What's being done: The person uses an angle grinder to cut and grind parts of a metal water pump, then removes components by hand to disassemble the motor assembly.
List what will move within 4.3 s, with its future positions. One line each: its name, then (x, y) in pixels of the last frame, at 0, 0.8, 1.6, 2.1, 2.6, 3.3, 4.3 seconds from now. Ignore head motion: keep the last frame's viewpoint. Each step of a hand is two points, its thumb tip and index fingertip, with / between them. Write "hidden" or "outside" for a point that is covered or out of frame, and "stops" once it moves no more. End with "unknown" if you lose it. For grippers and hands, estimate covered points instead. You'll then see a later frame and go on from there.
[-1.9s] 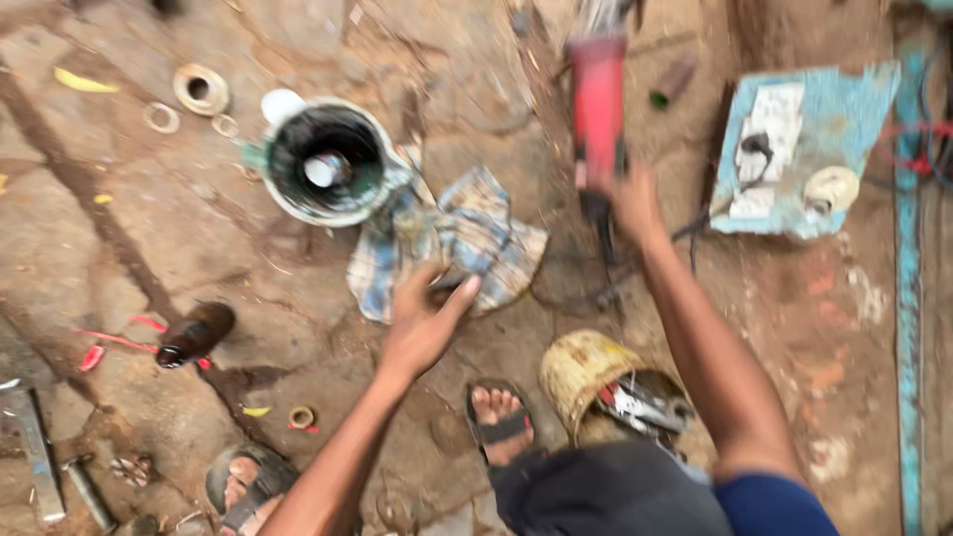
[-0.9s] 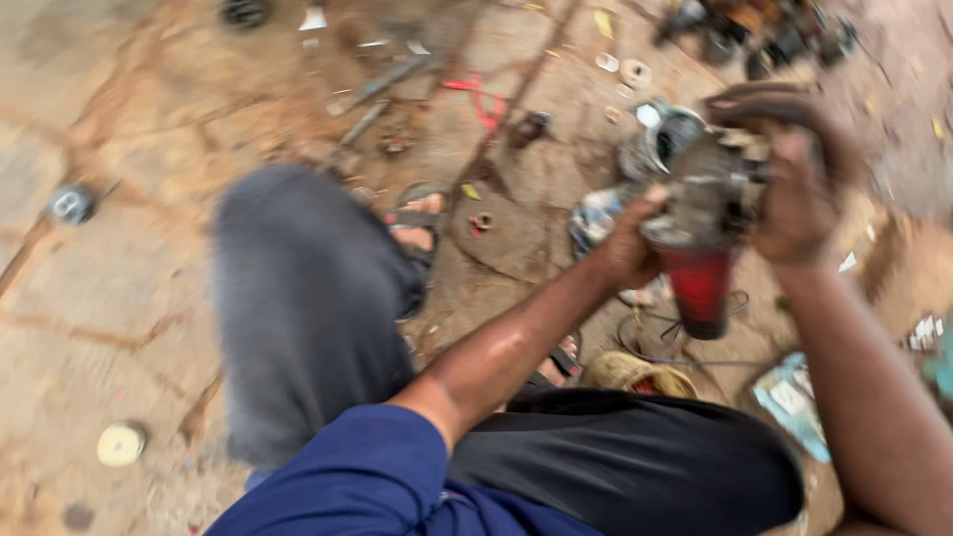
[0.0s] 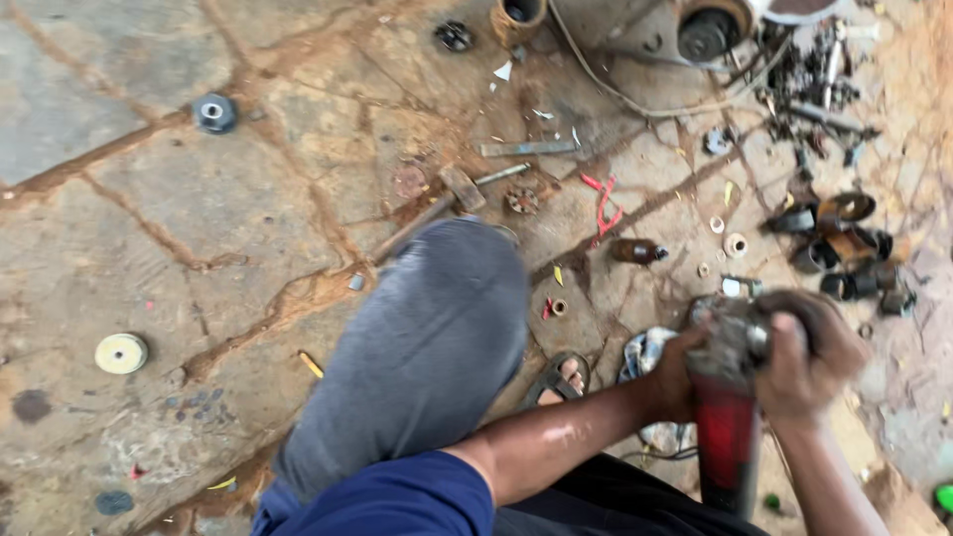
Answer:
red angle grinder: (725, 402) (701, 375) (718, 377) (655, 375) (639, 368) (640, 381) (653, 386)
red sanding disc: hidden (736, 312) (727, 298) (658, 302) (707, 325) hidden (781, 347)
small dark cutting disc: hidden hidden (752, 315) (684, 317) (669, 325) (671, 339) (653, 320)
left hand: (702, 317)/(747, 339) (661, 316)/(712, 340) (673, 290)/(747, 323) (604, 287)/(670, 327) (602, 292)/(659, 332) (610, 295)/(662, 335) (638, 305)/(687, 348)
right hand: (787, 317)/(780, 300) (758, 322)/(772, 310) (804, 301)/(798, 295) (696, 320)/(701, 318) (721, 331)/(711, 342) (690, 344)/(683, 350) (694, 325)/(699, 334)

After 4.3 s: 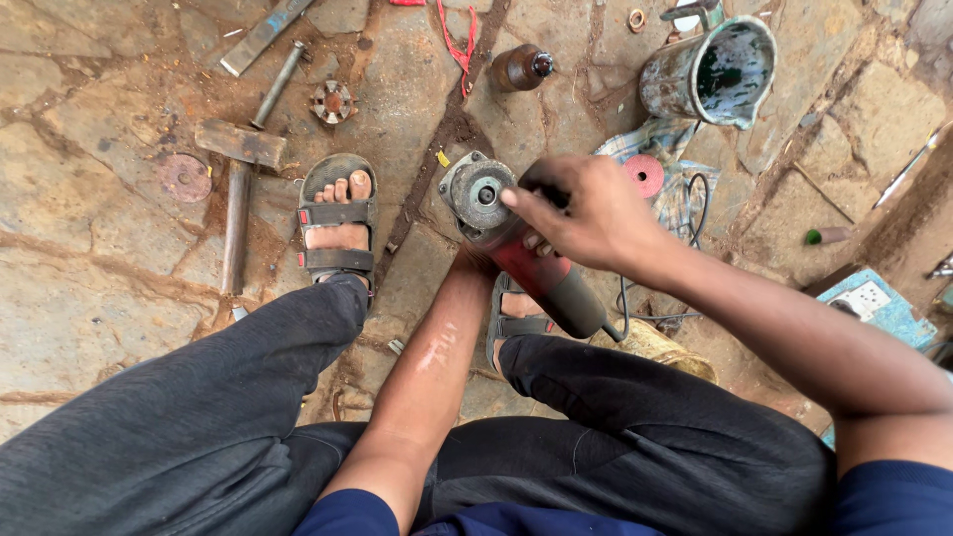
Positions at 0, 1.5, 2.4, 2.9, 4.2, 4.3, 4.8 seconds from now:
red angle grinder: (532, 262) (534, 256) (534, 257) (561, 255) (621, 275) (619, 290) (641, 292)
small dark cutting disc: (485, 195) (501, 189) (498, 188) (594, 191) (706, 213) (703, 235) (734, 248)
left hand: (474, 171)/(556, 190) (478, 169)/(557, 173) (480, 168)/(556, 167) (518, 185)/(587, 187) (617, 249)/(650, 227) (614, 260)/(653, 237) (647, 291)/(653, 259)
right hand: (515, 195)/(535, 195) (516, 252)/(521, 187) (521, 248)/(529, 192) (590, 225)/(576, 144) (736, 183)/(674, 169) (754, 226)/(676, 191) (750, 227)/(705, 225)

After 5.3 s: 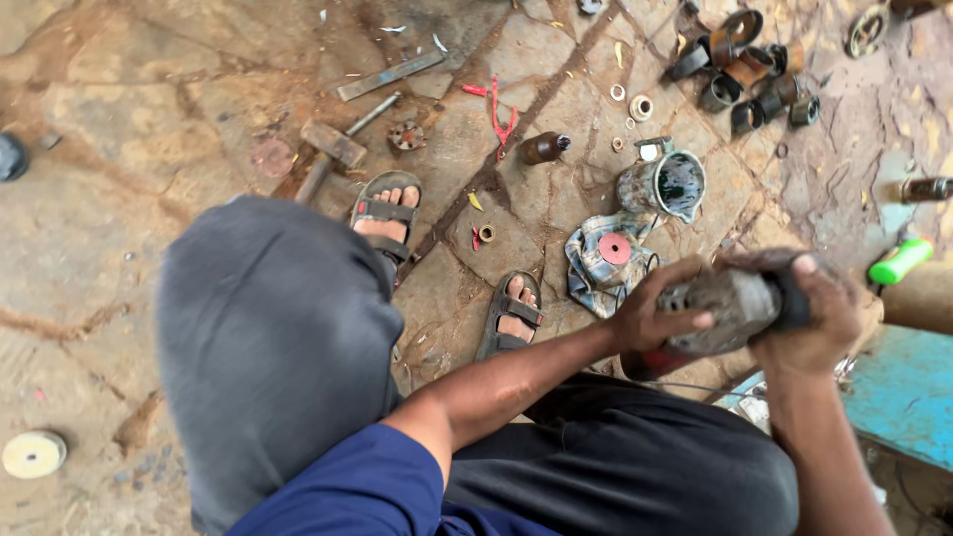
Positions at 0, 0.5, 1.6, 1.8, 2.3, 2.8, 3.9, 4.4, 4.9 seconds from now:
red angle grinder: (692, 325) (709, 200) (660, 277) (633, 268) (599, 256) (563, 212) (576, 223) (560, 209) (539, 207)
small dark cutting disc: (792, 299) (727, 58) hidden hidden hidden (498, 178) (506, 198) (497, 187) (474, 193)
rusty cylindrical pump housing: hidden hidden (432, 128) (455, 180) (475, 192) stops
left hand: (702, 318)/(707, 282) (689, 153)/(670, 141) (411, 128)/(412, 126) (421, 178)/(432, 171) (626, 271)/(623, 263) (602, 217)/(598, 230) (606, 216)/(608, 223) (600, 212)/(600, 222) (565, 199)/(570, 211)
right hand: (807, 272)/(773, 262) (662, 273)/(682, 226) (627, 313)/(635, 298) (605, 310)/(611, 291) (594, 312)/(593, 288) (620, 329)/(623, 256) (647, 295)/(636, 263) (562, 219)/(576, 191) (524, 210)/(527, 213)

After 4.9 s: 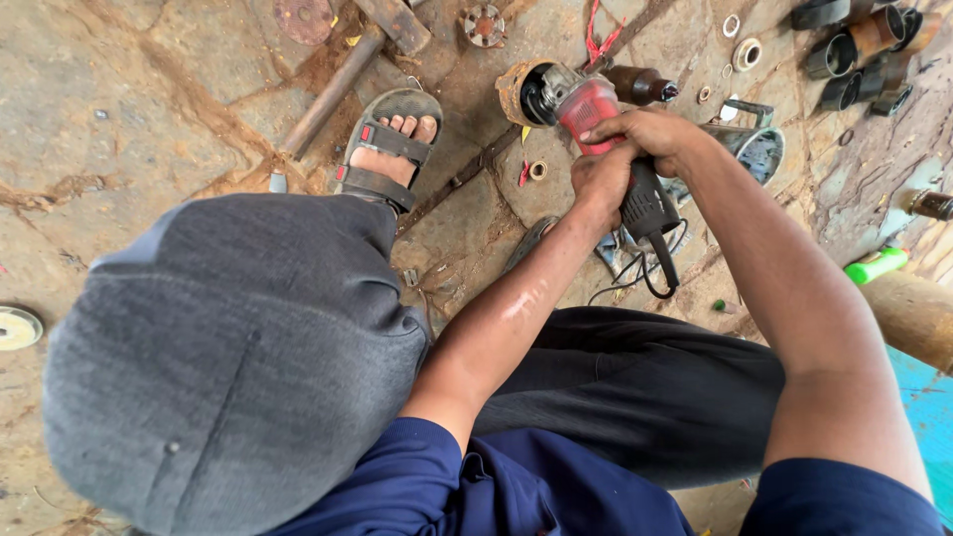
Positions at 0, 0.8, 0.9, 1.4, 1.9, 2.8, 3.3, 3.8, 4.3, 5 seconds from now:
red angle grinder: (603, 137) (609, 136) (611, 136) (608, 139) (606, 138) (608, 138) (626, 136) (647, 135) (663, 162) (572, 171)
small dark cutting disc: (536, 94) (546, 91) (549, 92) (557, 89) (559, 88) (559, 93) (572, 94) (604, 63) (616, 82) hidden
left hand: (638, 139)/(633, 154) (642, 144)/(636, 160) (643, 146)/(639, 158) (635, 151)/(631, 161) (632, 155)/(629, 161) (638, 153)/(631, 168) (655, 154)/(653, 155) (659, 182)/(654, 172) (517, 129)/(498, 53) (506, 153)/(512, 76)
right hand: (588, 136)/(586, 140) (602, 133)/(602, 138) (600, 133)/(601, 139) (598, 135)/(601, 135) (596, 138)/(602, 133) (603, 135)/(604, 140) (614, 134)/(620, 138) (638, 143)/(638, 129) (643, 192)/(655, 164) (568, 199)/(575, 166)

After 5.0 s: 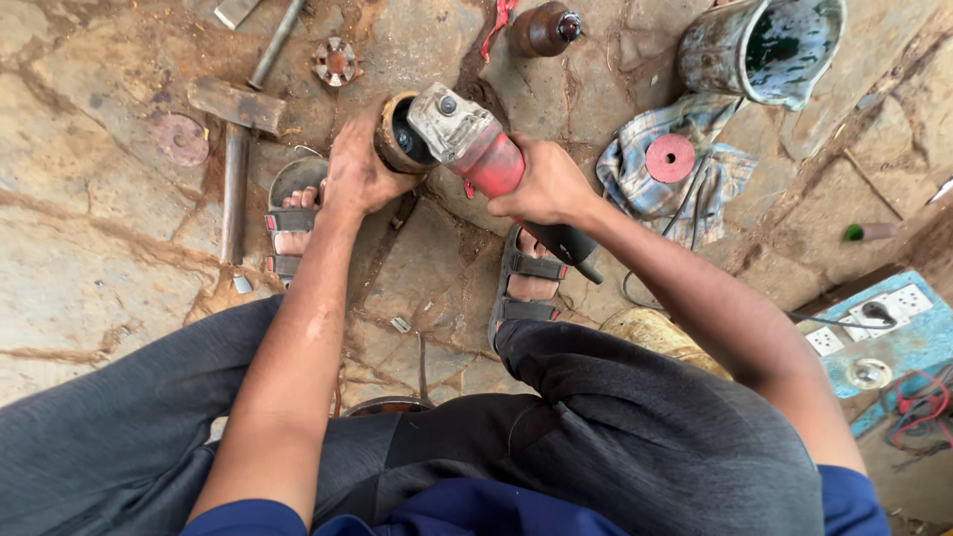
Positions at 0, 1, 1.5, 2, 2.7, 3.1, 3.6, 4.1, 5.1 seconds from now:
red angle grinder: (496, 167) (481, 160) (478, 157) (473, 160) (481, 166) (529, 179) (503, 184) (484, 178) (478, 176)
rusty cylindrical pump housing: (404, 134) (408, 132) (406, 131) (402, 133) (403, 140) (411, 150) stops
left hand: (423, 173)/(383, 92) (428, 171)/(385, 108) (425, 168)/(382, 106) (423, 166)/(380, 106) (419, 176)/(388, 108) (417, 188)/(378, 98) (418, 190)/(394, 103) stops
right hand: (497, 208)/(503, 153) (489, 198)/(503, 156) (486, 198)/(496, 158) (485, 201)/(489, 162) (496, 208)/(500, 152) (528, 219)/(529, 175) (514, 223)/(513, 167) (497, 219)/(501, 176) (492, 216)/(497, 176)

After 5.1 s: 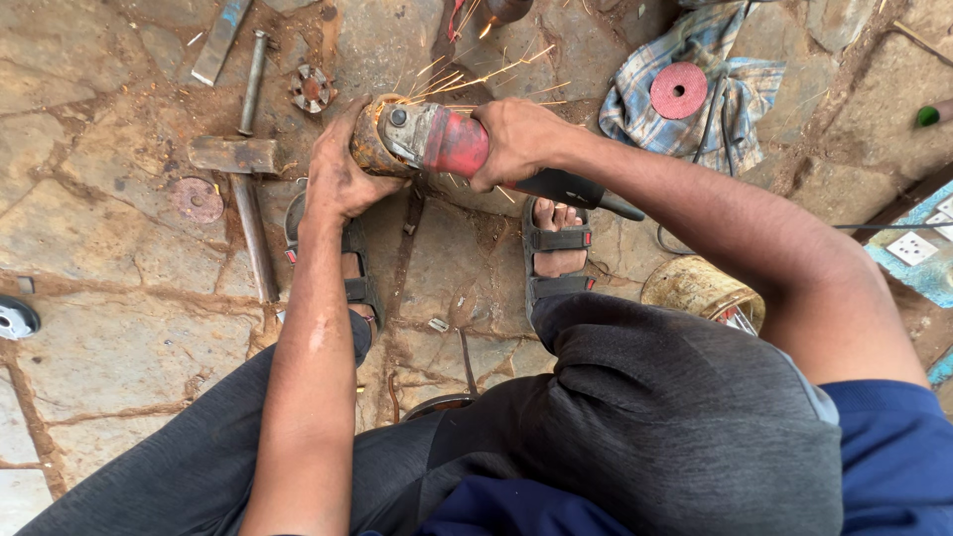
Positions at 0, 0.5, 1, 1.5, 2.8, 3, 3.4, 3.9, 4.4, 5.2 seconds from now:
right hand: (484, 186)/(488, 142) (480, 185)/(485, 145) (478, 187)/(480, 141) (477, 189)/(481, 144) (479, 189)/(487, 152) (476, 184)/(484, 152) (477, 186)/(485, 154) (474, 190)/(492, 161) (469, 193)/(487, 155) (478, 184)/(482, 143)

